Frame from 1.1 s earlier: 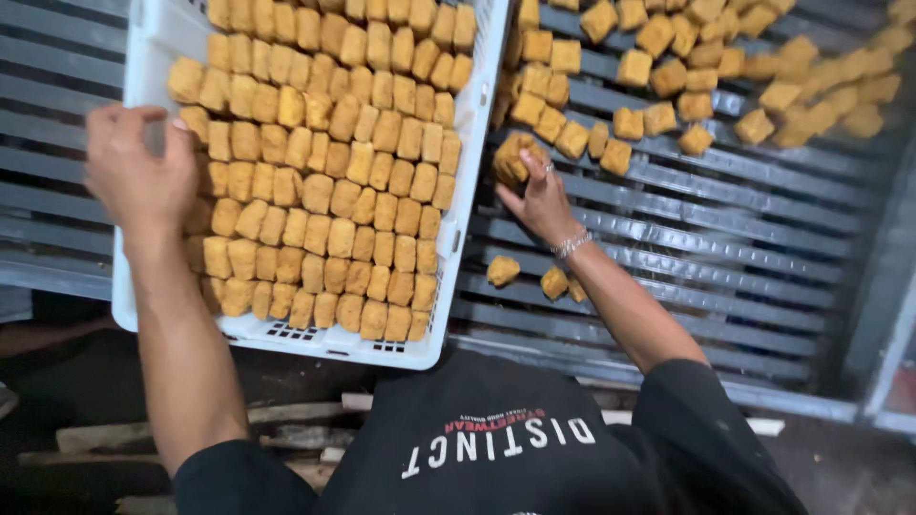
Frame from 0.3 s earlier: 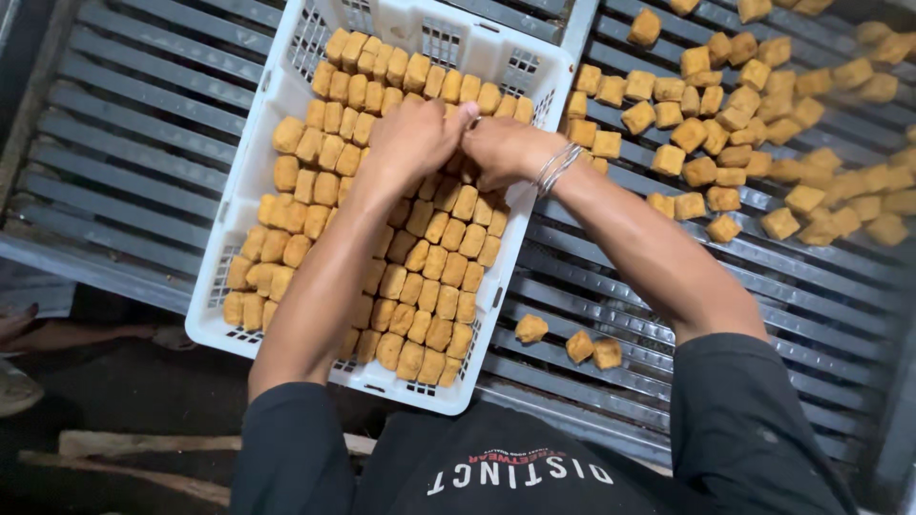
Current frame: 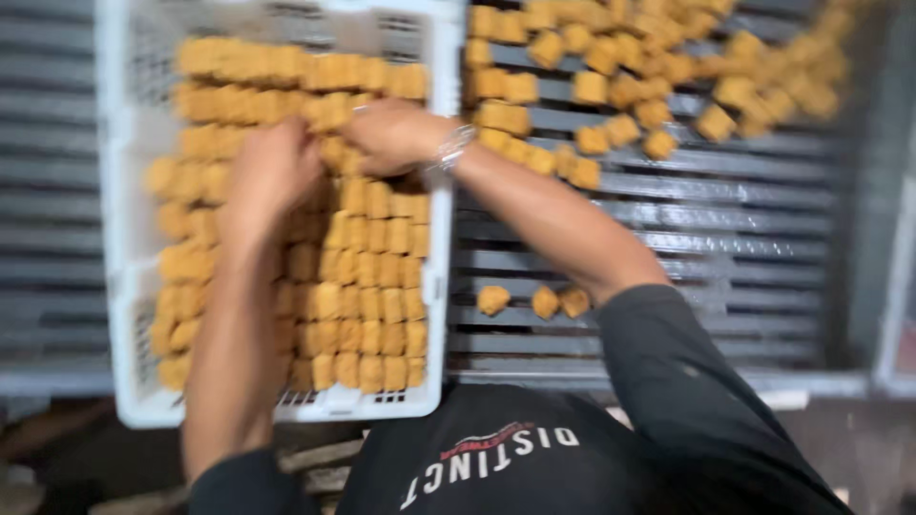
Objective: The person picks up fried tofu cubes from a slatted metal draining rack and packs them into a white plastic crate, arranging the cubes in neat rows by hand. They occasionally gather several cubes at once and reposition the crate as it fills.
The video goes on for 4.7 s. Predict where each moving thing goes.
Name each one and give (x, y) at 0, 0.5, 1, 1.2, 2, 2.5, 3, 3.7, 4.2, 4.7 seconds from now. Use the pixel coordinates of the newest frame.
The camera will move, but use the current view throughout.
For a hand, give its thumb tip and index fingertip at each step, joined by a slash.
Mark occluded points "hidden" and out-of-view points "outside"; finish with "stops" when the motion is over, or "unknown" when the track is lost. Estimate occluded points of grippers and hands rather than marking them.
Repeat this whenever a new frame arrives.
long stack of fried tofu cubes: hidden (652, 148) (647, 116) (610, 124) (582, 124) (618, 127) (608, 70) (569, 84) outside hidden
left hand: (313, 139)/(304, 140) (294, 153)/(283, 146) (287, 160)/(278, 156) (287, 159)/(280, 150) (292, 155)/(284, 144) (294, 156)/(285, 147) (297, 157)/(287, 146) (303, 154)/(294, 139) (289, 140)/(284, 132) (217, 81)/(219, 85)
right hand: (361, 163)/(358, 144) (648, 157)/(666, 136) (628, 128)/(657, 112) (602, 139)/(625, 116) (576, 157)/(584, 119) (603, 142)/(638, 113) (577, 100)/(621, 66) (543, 118)/(602, 53) (376, 62)/outside (235, 146)/(221, 137)

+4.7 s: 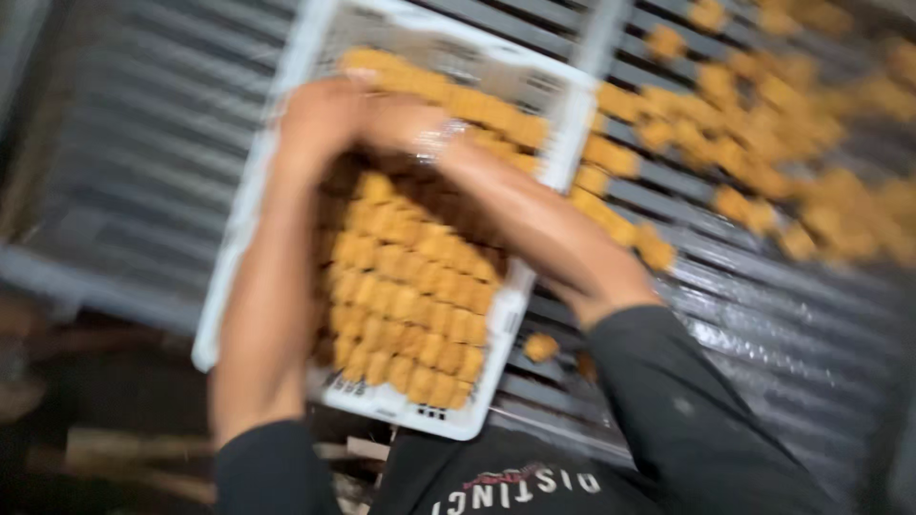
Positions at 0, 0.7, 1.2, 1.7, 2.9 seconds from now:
short stack of fried tofu cubes: hidden hidden (752, 222) (724, 211) (658, 238)
left hand: (366, 91)/(363, 94) (360, 121)/(328, 115) (385, 178)/(372, 160) (345, 191)/(342, 186) (370, 193)/(367, 190)
right hand: (358, 147)/(347, 137) (752, 182)/(793, 156) (740, 230)/(770, 221) (704, 228)/(739, 207) (638, 258)/(666, 233)

